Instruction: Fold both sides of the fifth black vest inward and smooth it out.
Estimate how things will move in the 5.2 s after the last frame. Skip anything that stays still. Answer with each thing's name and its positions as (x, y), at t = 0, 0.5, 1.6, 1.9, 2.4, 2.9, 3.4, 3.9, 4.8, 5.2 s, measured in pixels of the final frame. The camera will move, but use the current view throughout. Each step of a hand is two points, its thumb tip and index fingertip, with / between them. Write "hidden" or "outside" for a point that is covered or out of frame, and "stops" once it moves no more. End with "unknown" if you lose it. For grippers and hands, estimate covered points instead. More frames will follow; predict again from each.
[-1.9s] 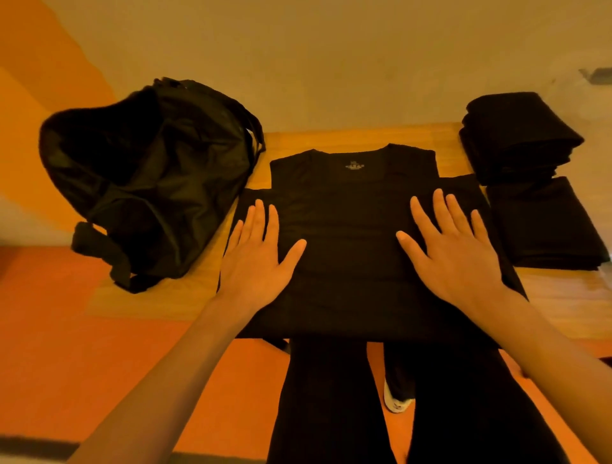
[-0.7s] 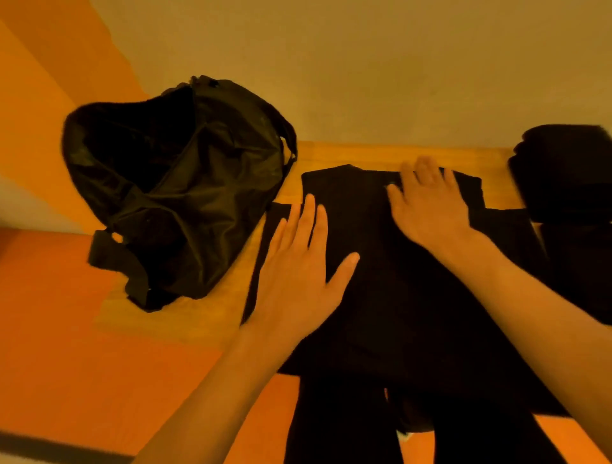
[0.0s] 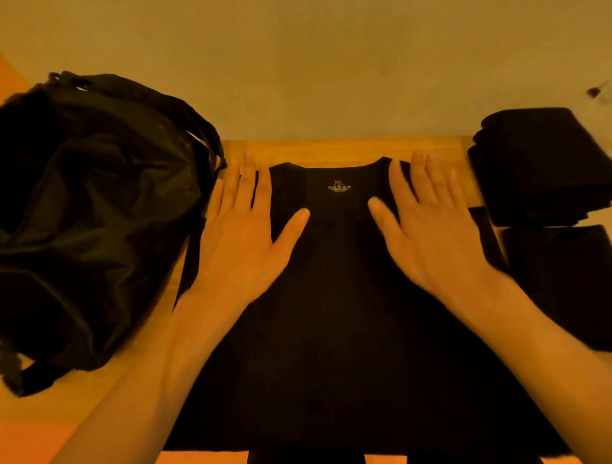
black vest: (339, 297) (339, 297) (339, 297) (343, 304) (343, 305) (345, 303) (347, 325) stops
left hand: (303, 207)/(261, 162) (271, 325)/(237, 267) (285, 210)/(252, 171) (278, 177)/(271, 158) (276, 184)/(275, 170) (272, 171)/(263, 165) (252, 251)/(261, 234) (265, 277)/(270, 255) (343, 239)/(325, 196) (314, 237)/(283, 185)
right hand: (378, 195)/(402, 159) (437, 316)/(455, 264) (399, 199)/(420, 161) (405, 173)/(416, 144) (395, 170)/(400, 165) (412, 163)/(421, 155) (438, 237)/(435, 224) (454, 271)/(431, 251) (352, 230)/(364, 187) (404, 230)/(430, 186)

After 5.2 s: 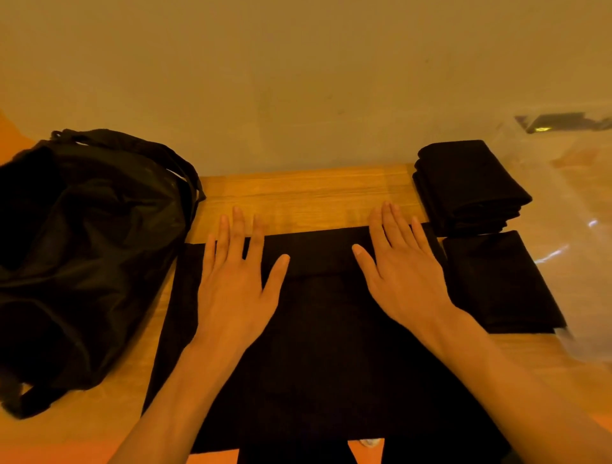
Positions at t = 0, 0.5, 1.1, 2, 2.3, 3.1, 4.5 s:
black vest: (318, 330) (318, 330) (318, 330) (318, 330) (317, 331) (313, 345) (304, 348)
left hand: (284, 256)/(256, 214) (266, 315)/(219, 272) (251, 372)/(214, 317) (220, 459)/(201, 388) (168, 443)/(171, 407) outside/(145, 440) (105, 393)/(106, 387)
right hand: (359, 245)/(380, 207) (372, 292)/(399, 247) (398, 368)/(411, 308) (439, 443)/(439, 366) (486, 424)/(477, 398) (498, 432)/(485, 404) (480, 322)/(481, 323)

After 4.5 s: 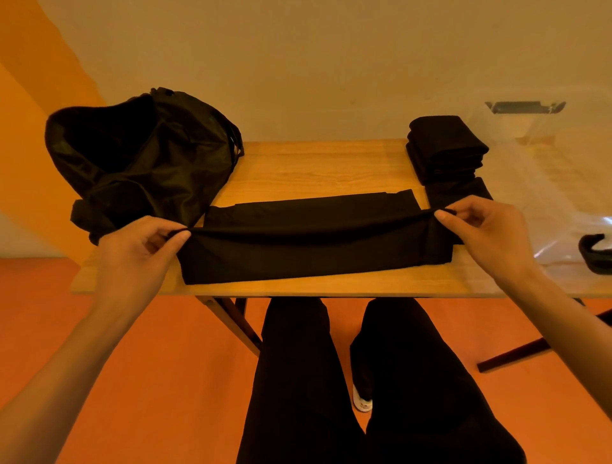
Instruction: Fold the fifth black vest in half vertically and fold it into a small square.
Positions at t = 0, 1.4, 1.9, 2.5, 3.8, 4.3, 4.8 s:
black vest: (316, 239) (314, 229) (309, 234) (310, 232) (307, 233) stops
left hand: (186, 233)/(188, 228) (331, 203)/(334, 194) (380, 218)/(395, 209) (403, 222)/(407, 203) (415, 229)/(411, 193) (411, 226)/(398, 191) (421, 236)/(406, 191)
right hand: (440, 212)/(440, 212) (410, 233)/(426, 231) (412, 243)/(416, 249) (425, 236)/(426, 240) (425, 229)/(438, 238) (419, 243)/(432, 245) (445, 241)/(446, 241)

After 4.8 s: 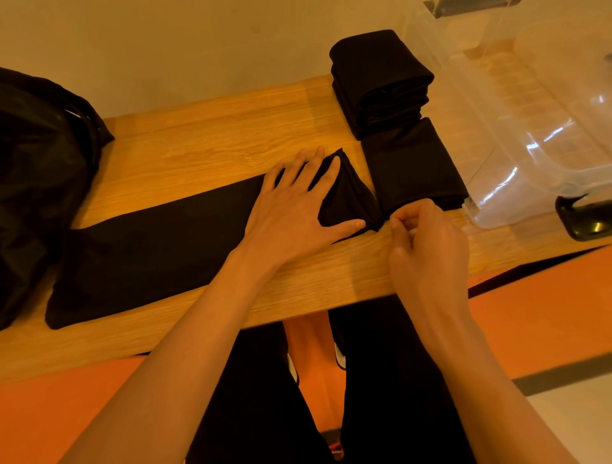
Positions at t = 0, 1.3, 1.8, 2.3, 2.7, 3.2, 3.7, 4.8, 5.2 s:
black vest: (216, 239) (231, 234) (228, 234) (233, 231) (205, 240) (223, 236) (224, 239) (219, 237) (219, 238)
left hand: (361, 218)/(336, 155) (342, 175)/(344, 172) (345, 166)/(347, 163) (348, 144)/(334, 140) (292, 194)/(287, 176) (329, 202)/(318, 160) (331, 203)/(314, 159) stops
right hand: (391, 219)/(392, 220) (382, 207)/(384, 211) (366, 200)/(369, 201) (378, 205)/(382, 211) (331, 206)/(318, 180) (328, 147)/(337, 147) (348, 138)/(351, 149) (322, 153)/(323, 152) (344, 132)/(352, 140)

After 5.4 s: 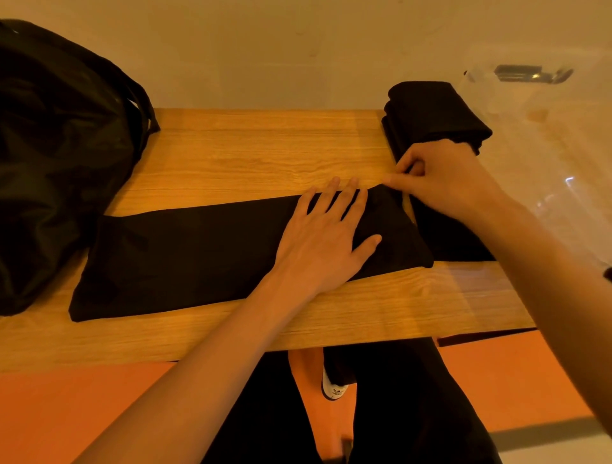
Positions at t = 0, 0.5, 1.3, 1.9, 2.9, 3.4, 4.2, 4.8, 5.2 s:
black vest: (252, 249) (250, 249) (280, 248) (277, 248) (296, 241) (272, 247) (258, 251) (275, 255) (275, 255)
left hand: (377, 233)/(363, 186) (369, 199)/(378, 170) (389, 182)/(395, 182) (392, 182)/(374, 176) (387, 145)/(379, 143) (380, 247)/(379, 201) (396, 257)/(387, 198) (207, 248)/(168, 198) (268, 262)/(238, 210)
right hand: (382, 176)/(397, 175) (418, 232)/(425, 231) (412, 232)/(416, 228) (421, 227)/(423, 248) (436, 249)/(444, 257) (423, 272)/(426, 244) (426, 259)/(420, 234) (354, 234)/(379, 188) (289, 245)/(300, 191)

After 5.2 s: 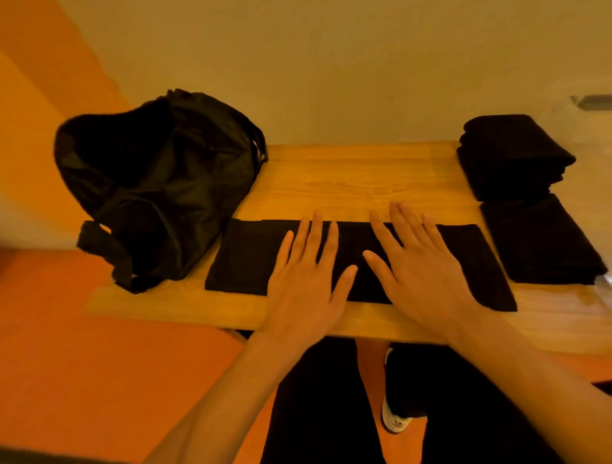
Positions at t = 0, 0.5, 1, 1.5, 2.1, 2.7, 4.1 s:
black vest: (356, 261) (352, 266) (359, 269) (370, 256) (371, 251) (378, 235) (390, 236)
left hand: (353, 263)/(329, 221) (294, 260)/(266, 217) (315, 260)/(269, 228) (331, 221)/(316, 185) (374, 204)/(346, 170) (407, 178)/(393, 144) (361, 304)/(354, 246)
right hand: (370, 250)/(380, 209) (408, 275)/(418, 231) (410, 278)/(409, 231) (420, 312)/(440, 264) (398, 314)/(381, 256) (358, 282)/(377, 245) (431, 262)/(432, 216)

